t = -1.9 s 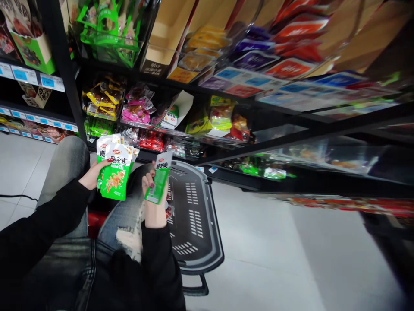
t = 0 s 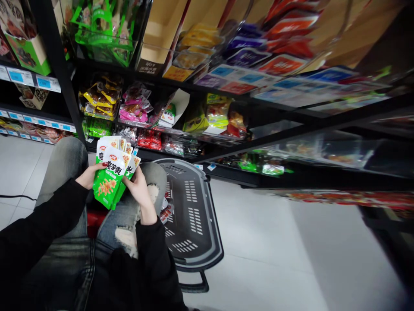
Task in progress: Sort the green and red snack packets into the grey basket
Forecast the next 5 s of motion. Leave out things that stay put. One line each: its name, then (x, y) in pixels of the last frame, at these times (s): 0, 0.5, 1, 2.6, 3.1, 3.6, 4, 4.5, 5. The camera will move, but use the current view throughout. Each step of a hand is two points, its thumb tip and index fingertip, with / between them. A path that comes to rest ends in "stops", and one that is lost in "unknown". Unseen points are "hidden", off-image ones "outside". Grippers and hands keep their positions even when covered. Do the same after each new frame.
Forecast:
stack of green and white snack packets: (113, 173) (113, 173) (114, 174) (114, 175) (113, 175) (109, 164) (111, 171) stops
green and white snack packet: hidden hidden hidden hidden (118, 179) (122, 174) (159, 183) (132, 173) hidden
right hand: (122, 175)/(127, 160) (129, 168)/(125, 164) (134, 166)/(126, 165) (124, 169)/(124, 168) unknown

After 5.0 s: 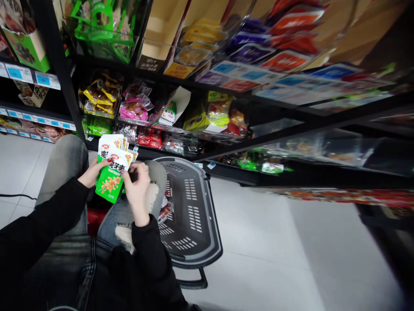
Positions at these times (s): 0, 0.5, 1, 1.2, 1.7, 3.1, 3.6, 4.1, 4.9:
green and white snack packet: (113, 176) (160, 182) (142, 172) (139, 170) (134, 169) hidden hidden hidden hidden
green and white snack packet: hidden hidden hidden hidden hidden (126, 169) (125, 171) (138, 171) (139, 171)
right hand: (125, 168)/(129, 168) (157, 168)/(157, 166) (153, 166)/(155, 168) (148, 166)/(150, 167) (133, 166)/(132, 162) (123, 165)/(130, 159) (124, 165)/(135, 154) (143, 164)/(142, 163) (147, 164)/(147, 167)

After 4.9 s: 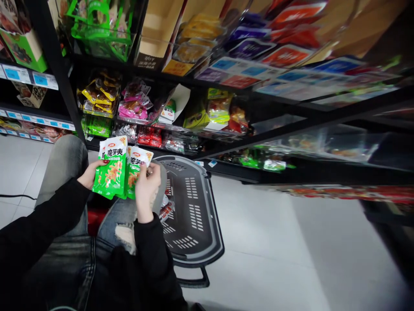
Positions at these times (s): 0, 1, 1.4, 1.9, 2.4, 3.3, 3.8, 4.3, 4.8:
stack of green and white snack packets: (112, 168) (110, 166) (112, 167) (108, 165) (109, 165) (106, 161) (110, 163) (109, 163) (111, 166)
green and white snack packet: hidden (140, 162) (172, 172) (140, 164) (129, 162) hidden hidden hidden hidden
green and white snack packet: hidden hidden hidden hidden hidden (123, 167) (159, 175) (144, 167) (132, 165)
left hand: (109, 163)/(117, 162) (112, 162)/(115, 158) (112, 163)/(117, 162) (108, 161)/(113, 160) (108, 160)/(112, 159) (112, 157)/(112, 153) (109, 157)/(112, 155) (105, 156)/(110, 156) (109, 160)/(116, 160)
right hand: (146, 163)/(146, 167) (142, 166)/(145, 168) (157, 169)/(161, 174) (149, 165)/(146, 169) (131, 165)/(128, 169) (123, 169)/(128, 164) (151, 169)/(151, 168) (154, 166)/(151, 168) (137, 165)/(133, 167)

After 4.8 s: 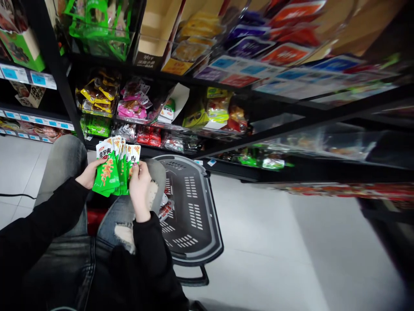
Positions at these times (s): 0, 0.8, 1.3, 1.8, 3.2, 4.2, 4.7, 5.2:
green and white snack packet: hidden (113, 174) (117, 170) (141, 172) hidden hidden hidden hidden
left hand: (108, 160)/(115, 160) (115, 162)/(116, 159) (117, 166)/(116, 159) (115, 172)/(116, 162) (116, 171)/(116, 161) (115, 166)/(113, 158) (116, 167)/(114, 159) (119, 170)/(118, 162)
right hand: (136, 165)/(132, 166) (118, 169)/(125, 173) (123, 167)/(126, 162) (145, 172)/(146, 173) (193, 174)/(186, 178) (188, 196)/(188, 199) unknown

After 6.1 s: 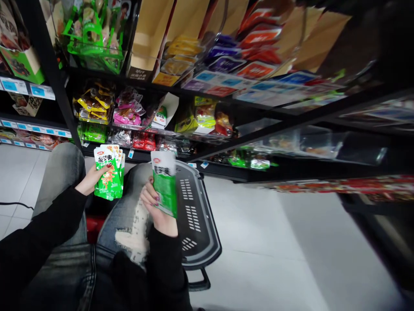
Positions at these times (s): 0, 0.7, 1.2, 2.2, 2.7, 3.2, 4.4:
green and white snack packet: (165, 183) (164, 213) hidden hidden hidden hidden hidden
green and white snack packet: hidden hidden hidden (176, 186) (185, 198) hidden hidden
right hand: (154, 183)/(152, 185) (171, 209)/(171, 213) (163, 178)/(161, 180) (157, 181)/(158, 189) (191, 200)/(189, 206) unknown

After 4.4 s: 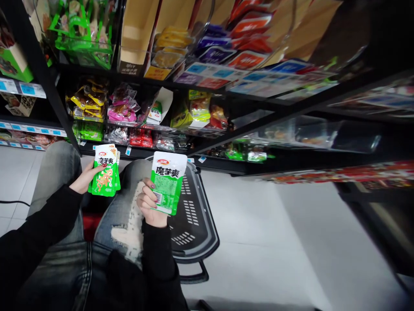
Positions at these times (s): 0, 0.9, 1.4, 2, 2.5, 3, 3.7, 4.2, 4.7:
green and white snack packet: hidden hidden (119, 172) (165, 181) (185, 201) hidden hidden hidden hidden
green and white snack packet: hidden hidden hidden (110, 165) (111, 165) (112, 167) (164, 185) (176, 205) hidden
right hand: (155, 181)/(151, 188) (156, 176)/(157, 174) (119, 172)/(127, 168) (154, 175)/(148, 174) (192, 196)/(191, 199) (159, 171)/(155, 171) (149, 178)/(147, 186) (180, 201)/(180, 208) (173, 177)/(167, 180)

